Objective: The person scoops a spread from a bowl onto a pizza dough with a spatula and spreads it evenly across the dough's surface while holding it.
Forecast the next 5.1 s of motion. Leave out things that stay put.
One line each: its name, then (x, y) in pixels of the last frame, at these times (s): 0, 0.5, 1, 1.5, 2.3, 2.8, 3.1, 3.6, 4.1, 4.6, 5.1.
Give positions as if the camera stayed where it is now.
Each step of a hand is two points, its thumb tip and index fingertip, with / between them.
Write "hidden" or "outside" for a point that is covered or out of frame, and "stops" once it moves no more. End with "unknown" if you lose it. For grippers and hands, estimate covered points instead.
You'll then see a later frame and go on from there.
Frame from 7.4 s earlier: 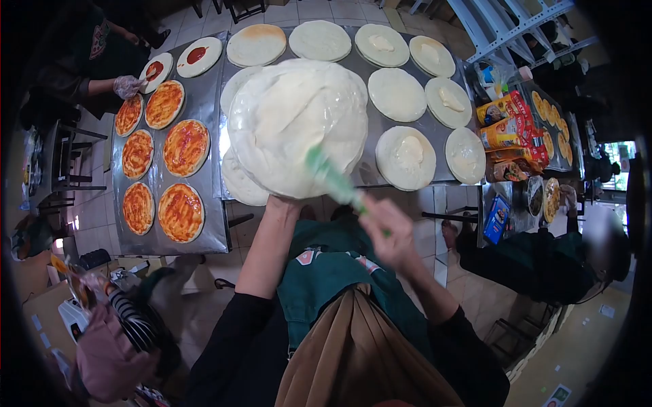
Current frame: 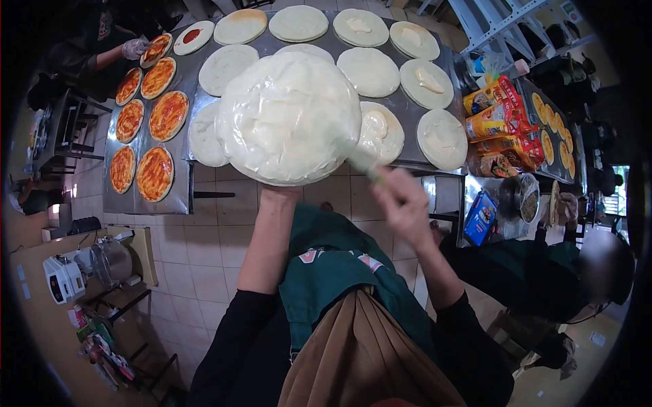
green spatula: (365, 165) (340, 176) (359, 151) (380, 146) (367, 142) (339, 205) (331, 209) (320, 221) (402, 143) (398, 131) (373, 153)
pizza dough with white spread: hidden (289, 109) hidden hidden hidden hidden hidden (294, 121) (301, 110) (284, 88) (296, 106)
right hand: (371, 195)/(368, 174) (351, 195)/(350, 178) (367, 180)/(370, 160) (372, 176)/(372, 157) (386, 171)/(381, 149) (370, 209)/(365, 186) (347, 218)/(341, 199) (351, 223)/(345, 202) (385, 172)/(379, 163) (381, 161)/(372, 133) (374, 189)/(372, 171)

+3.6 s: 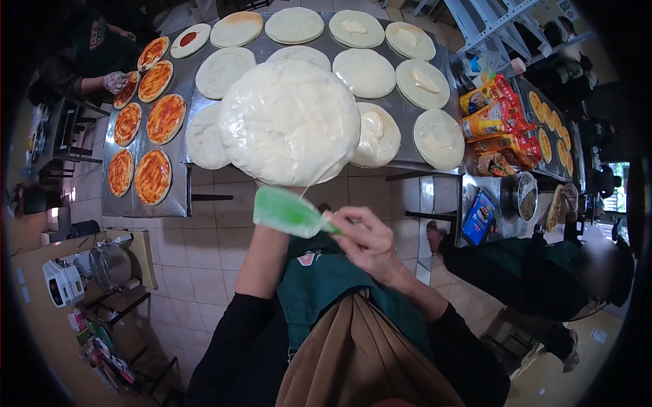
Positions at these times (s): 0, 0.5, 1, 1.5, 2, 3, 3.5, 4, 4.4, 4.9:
green spatula: (316, 222) (397, 143) (392, 131) (368, 153) (323, 197) (338, 142) (377, 156) (390, 182) (378, 129) (321, 69)
pizza dough with white spread: (289, 123) (296, 112) (279, 90) (291, 108) (291, 120) (255, 107) (281, 127) (289, 128) stops
pizza dough with white spread: (298, 56) (298, 56) (298, 56) (298, 56) (298, 56) (298, 56) (298, 56) (298, 56) (298, 56) (285, 41)
left hand: (238, 148)/(273, 116) (237, 139)/(275, 103) (247, 124)/(284, 92) (247, 142)/(284, 109) (263, 161)/(288, 134) (276, 133)/(279, 100) (247, 137)/(266, 119) (266, 138)/(281, 131) (248, 144)/(258, 144) (262, 70)/(269, 75)
right hand: (346, 224)/(340, 203) (380, 172)/(374, 163) (375, 162)/(367, 134) (370, 190)/(367, 172) (350, 203)/(341, 182) (330, 180)/(327, 157) (383, 175)/(365, 161) (396, 204)/(382, 195) (377, 148)/(371, 140) (333, 83)/(332, 73)

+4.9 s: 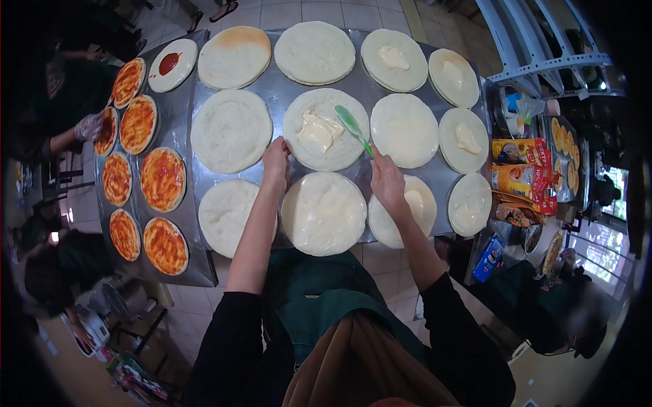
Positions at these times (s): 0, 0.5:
pizza dough with white spread: (326, 129) (336, 116)
left hand: (282, 136)/(291, 140) (315, 108)/(331, 105)

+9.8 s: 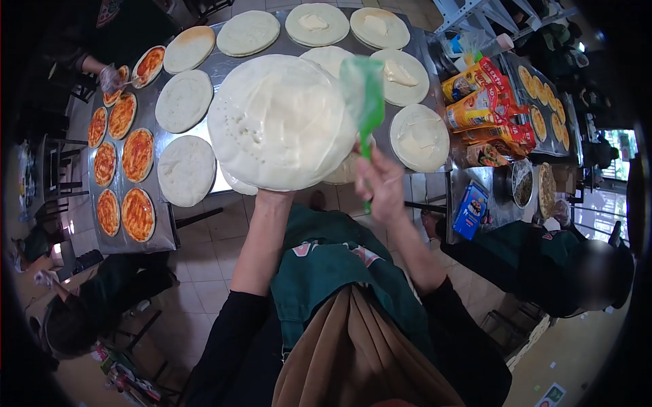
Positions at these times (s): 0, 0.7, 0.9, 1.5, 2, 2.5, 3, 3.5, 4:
green spatula: (365, 127) (332, 194) (359, 148) (352, 152) (321, 200) (326, 154) (341, 136) (314, 192) (334, 162)
pizza dough with white spread: (283, 122) (285, 111) (278, 116) (276, 121) (277, 112) (284, 105) (287, 115) (269, 110) (281, 104)
left hand: (258, 144)/(275, 125) (251, 156)/(275, 140) (256, 145)/(278, 123) (255, 143)/(283, 122) (263, 130)/(286, 109) (262, 127)/(281, 109) (253, 137)/(281, 113) (238, 142)/(266, 109) (240, 135)/(269, 104)
right hand: (359, 162)/(351, 147) (353, 209)/(351, 187) (364, 190)/(360, 164) (357, 191)/(352, 168) (337, 207)/(334, 190) (365, 177)/(359, 154) (357, 183)/(350, 162) (339, 199)/(336, 180) (365, 185)/(364, 164)

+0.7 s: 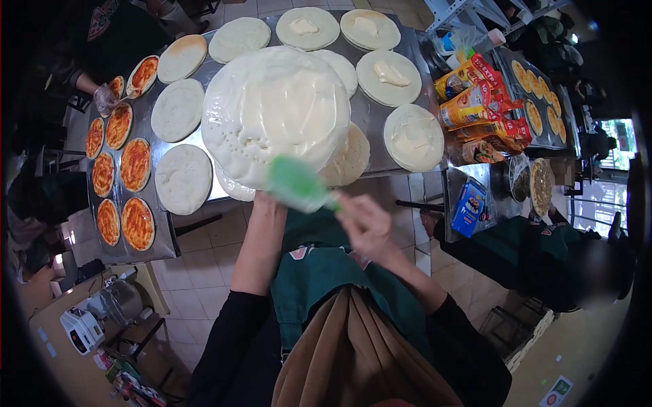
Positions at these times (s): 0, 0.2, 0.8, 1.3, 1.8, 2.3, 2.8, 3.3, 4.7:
green spatula: (324, 198) (349, 152) (342, 156) (314, 205) (316, 159) (331, 140) (306, 197) (325, 167) (334, 163)
pizza dough with white spread: (276, 118) (269, 123) (268, 128) (267, 119) (276, 111) (277, 121) (260, 118) (271, 111) (287, 136)
left hand: (244, 163)/(267, 147) (249, 153)/(270, 130) (248, 150)/(275, 129) (254, 138)/(277, 116) (255, 134)/(273, 115) (245, 145)/(272, 120) (230, 151)/(256, 117) (233, 143)/(260, 112) (253, 152)/(281, 129)
right hand: (346, 212)/(342, 191) (355, 194)/(350, 168) (349, 195)/(343, 172) (330, 211)/(326, 194) (355, 180)/(348, 158) (349, 187)/(340, 166) (332, 203)/(327, 185) (357, 188)/(354, 167) (366, 189)/(353, 167)

